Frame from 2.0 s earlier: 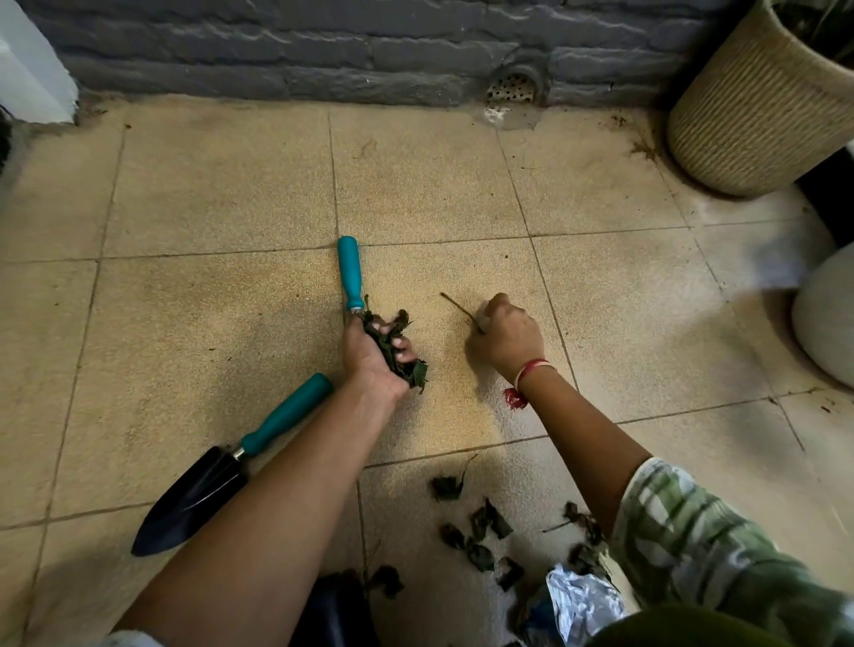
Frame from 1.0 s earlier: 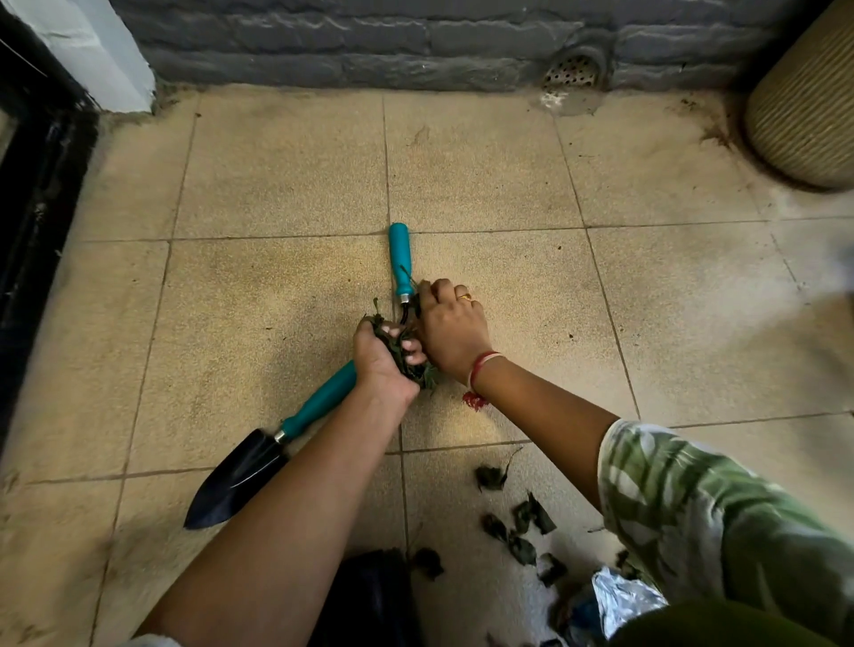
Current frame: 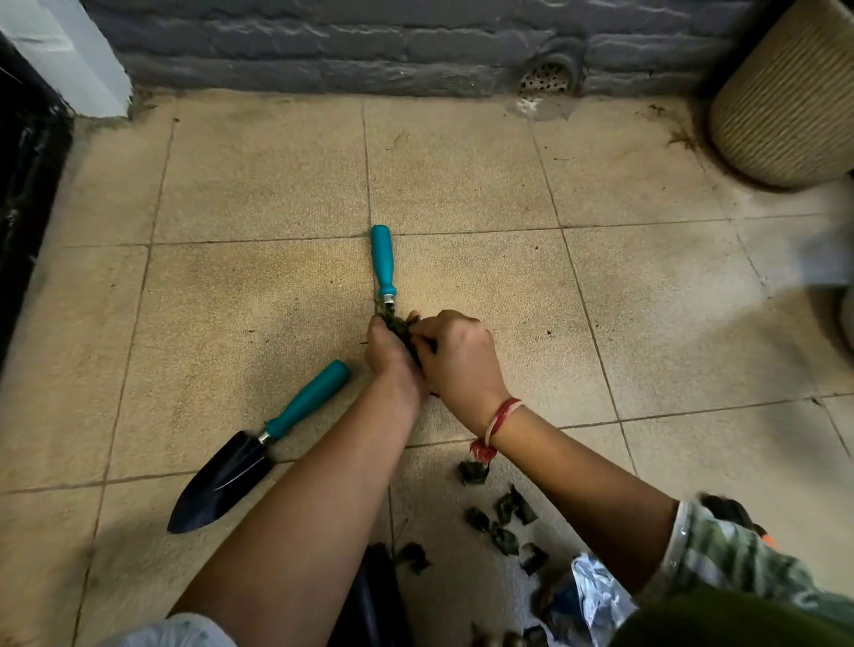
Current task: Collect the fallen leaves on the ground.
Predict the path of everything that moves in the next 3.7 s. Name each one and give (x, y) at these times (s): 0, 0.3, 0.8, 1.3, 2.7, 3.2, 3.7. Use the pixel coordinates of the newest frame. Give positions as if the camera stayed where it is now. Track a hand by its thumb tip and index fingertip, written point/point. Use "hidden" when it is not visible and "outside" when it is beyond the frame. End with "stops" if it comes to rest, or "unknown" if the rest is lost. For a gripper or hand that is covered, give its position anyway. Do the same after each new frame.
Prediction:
handful of dry leaves: (404, 334) (415, 333) (454, 286) (464, 189) hidden outside outside
left hand: (385, 312)/(413, 314) (403, 277)/(424, 308) (423, 246)/(431, 271) (355, 124)/(397, 156) unknown
right hand: (420, 329)/(410, 337) (421, 314)/(416, 326) (475, 292)/(460, 279) (538, 189)/(501, 88) outside outside outside

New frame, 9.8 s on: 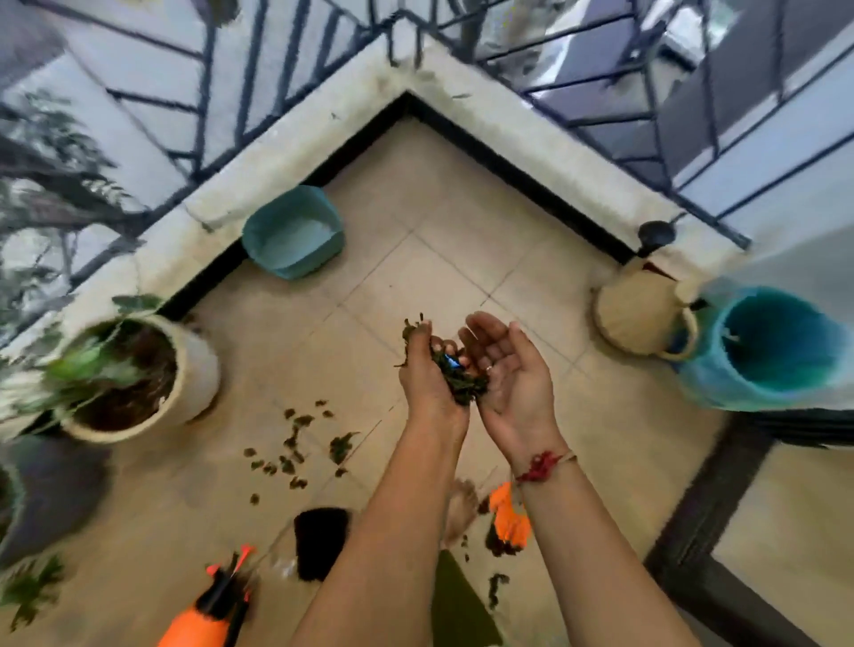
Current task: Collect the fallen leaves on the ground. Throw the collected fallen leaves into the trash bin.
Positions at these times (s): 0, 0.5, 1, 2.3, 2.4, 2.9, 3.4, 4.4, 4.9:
handful of dry leaves: (458, 376) (629, 339) (753, 350) (736, 348) (736, 348) (736, 348) hidden hidden hidden
small blue wrapper: (452, 362) (670, 302) (823, 315) (795, 332) (795, 332) hidden hidden hidden hidden
left hand: (435, 323)/(440, 350) (663, 272)/(670, 284) (814, 297)/(823, 301) (752, 294)/(737, 323) (744, 296)/(738, 322) (600, 265)/(612, 261) (323, 351)/(328, 341) outside outside
right hand: (506, 325)/(473, 318) (702, 296)/(681, 276) (827, 305)/(821, 287) (836, 374)/(814, 365) (831, 362)/(818, 349) (653, 287)/(649, 282) (379, 320)/(372, 323) outside outside

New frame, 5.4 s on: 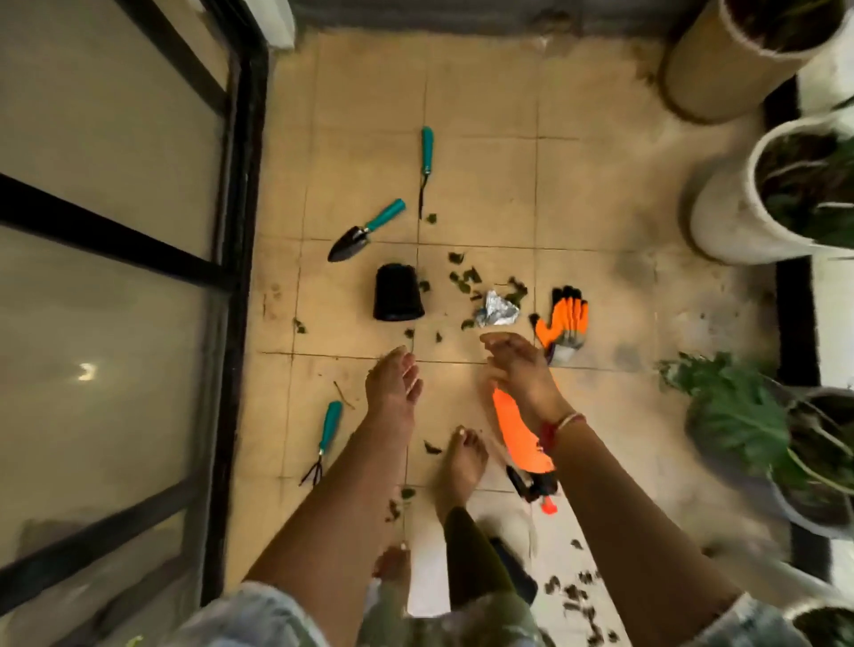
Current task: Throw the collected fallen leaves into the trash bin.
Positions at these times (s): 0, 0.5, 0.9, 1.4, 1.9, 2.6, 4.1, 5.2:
black plastic pot: (398, 292) (398, 292) (398, 292) (398, 292) (398, 292) (398, 292) (340, 309) (339, 310)
pile of green leaves: (464, 277) (464, 277) (464, 277) (464, 277) (464, 277) (464, 277) (453, 262) (467, 306)
left hand: (407, 351)/(412, 351) (337, 331)/(341, 329) (297, 338)/(299, 325) (276, 368)/(276, 356) (283, 342)/(277, 335) (292, 346)/(296, 336) (344, 335)/(326, 303) (460, 340)/(460, 286)
right hand: (491, 342)/(482, 340) (409, 319)/(406, 313) (342, 322)/(331, 308) (299, 338)/(285, 321) (346, 407)/(335, 394) (367, 399)/(365, 393) (439, 275)/(442, 269) (525, 285)/(529, 280)

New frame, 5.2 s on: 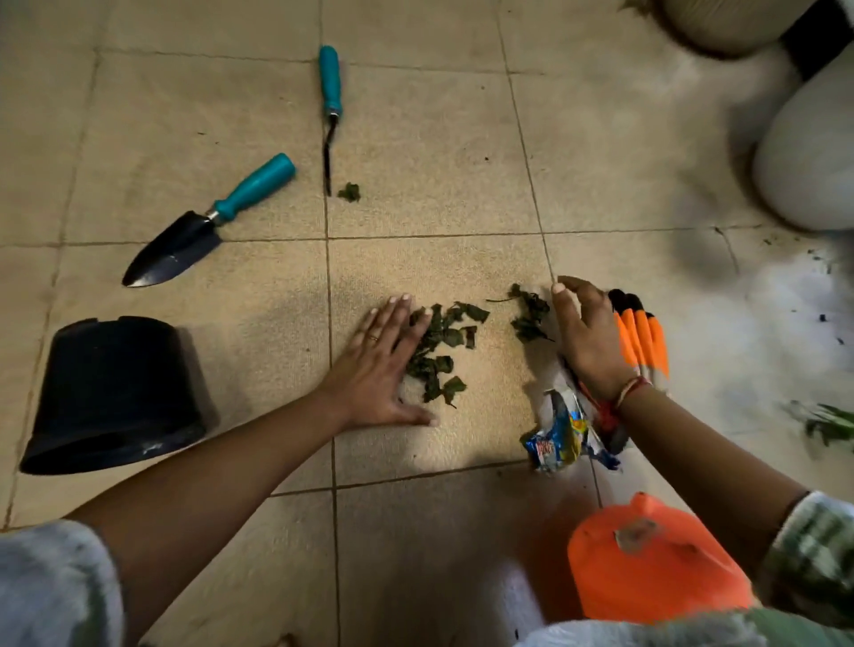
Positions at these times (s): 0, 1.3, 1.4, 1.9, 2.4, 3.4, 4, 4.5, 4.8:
crumpled foil wrapper: (567, 434) (470, 322) (461, 325) (447, 345) (454, 312) (354, 324) (380, 344) (322, 330) (320, 351)
left hand: (441, 421)/(425, 307) (437, 409)/(409, 287) (448, 411)/(435, 289) (451, 350)/(464, 297) (472, 325)/(471, 283) (348, 274)/(361, 292) (398, 295)/(391, 312) (327, 281)/(322, 293) (325, 300)/(321, 315)
right hand: (557, 289)/(555, 282) (484, 313)/(489, 296) (472, 326)/(477, 298) (452, 340)/(453, 312) (461, 300)/(465, 285) (448, 370)/(443, 371) (390, 322)/(386, 332) (386, 358)/(382, 311) (435, 394)/(408, 382)

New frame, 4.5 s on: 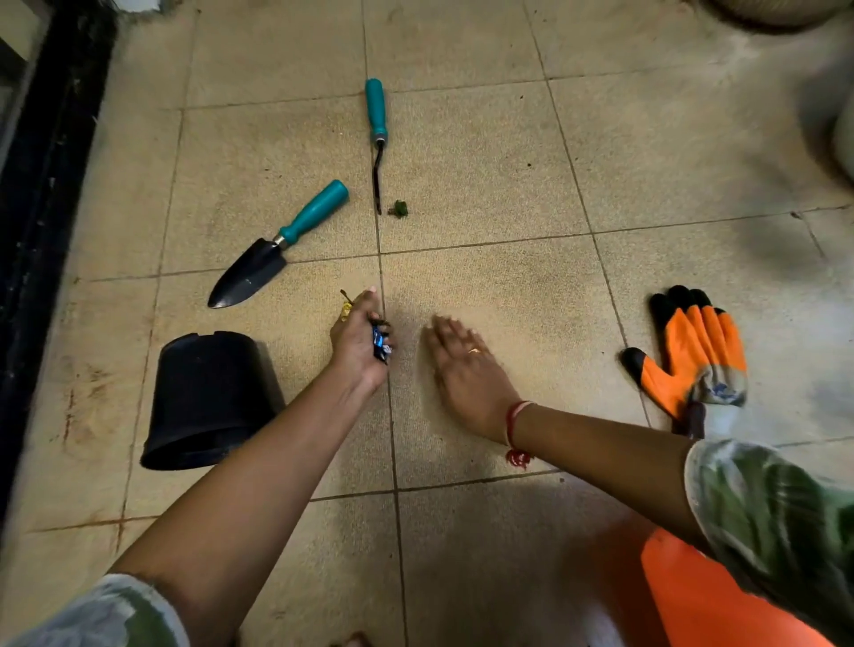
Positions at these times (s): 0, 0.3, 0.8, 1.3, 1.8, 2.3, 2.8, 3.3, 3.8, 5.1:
crumpled foil wrapper: (379, 339) (379, 358) (436, 371) (393, 342) (360, 353) (401, 362) (480, 379) (465, 372) (410, 342) (452, 355)
left hand: (381, 293)/(377, 305) (380, 311)/(377, 326) (431, 296)/(469, 327) (393, 297)/(398, 307) (358, 305)/(352, 319) (411, 317)/(421, 324) (504, 340)/(506, 346) (484, 327)/(488, 334) (415, 296)/(410, 307) (474, 310)/(476, 318)
right hand: (439, 364)/(434, 319) (489, 400)/(461, 388) (447, 337)/(427, 341) (449, 322)/(425, 289) (443, 343)/(438, 345) (455, 334)/(455, 309) (519, 346)/(517, 334) (731, 324)/(722, 316) (571, 293)/(563, 285) (473, 323)/(465, 297)

